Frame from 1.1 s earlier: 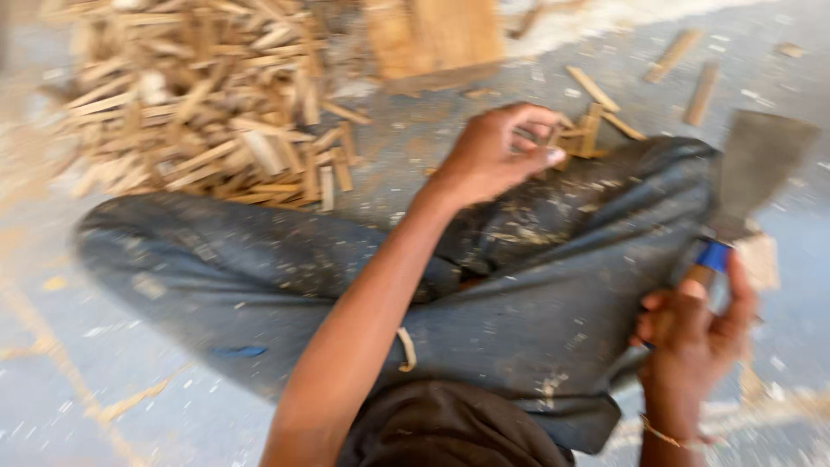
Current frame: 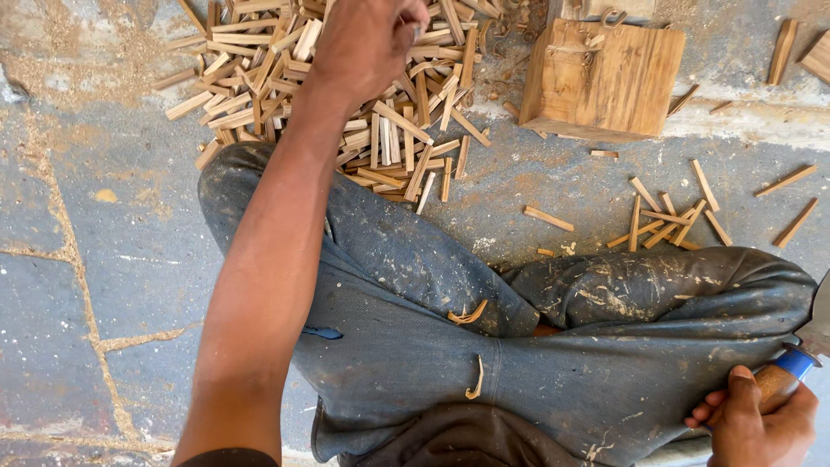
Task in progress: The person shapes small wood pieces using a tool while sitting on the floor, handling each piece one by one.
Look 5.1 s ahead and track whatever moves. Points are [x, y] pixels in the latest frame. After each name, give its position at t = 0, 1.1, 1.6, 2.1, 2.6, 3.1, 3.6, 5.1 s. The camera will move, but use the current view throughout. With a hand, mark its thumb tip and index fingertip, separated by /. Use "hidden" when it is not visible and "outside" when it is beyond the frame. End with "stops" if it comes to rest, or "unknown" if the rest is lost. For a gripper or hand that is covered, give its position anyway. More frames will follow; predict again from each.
wide-blade chisel with wooden handle and blue band: [807, 345] [809, 345] [807, 345] [808, 345] [805, 346] [807, 347] [797, 348] [553, 214]
small thin wooden stick: hidden hidden [420, 21] [447, 24] [456, 47] [563, 52] [470, 20] hidden
left hand: [407, 25]/[414, 23] [399, 43]/[417, 29] [415, 8]/outside [445, 40]/[446, 18] [448, 59]/[451, 37] [546, 55]/[542, 51] [472, 27]/[473, 24] [528, 227]/[555, 195]
right hand: [738, 367]/[756, 379] [738, 366]/[758, 374] [736, 364]/[754, 372] [735, 365]/[754, 374] [735, 366]/[752, 375] [734, 367]/[747, 374] [735, 369]/[751, 367] [565, 269]/[564, 225]

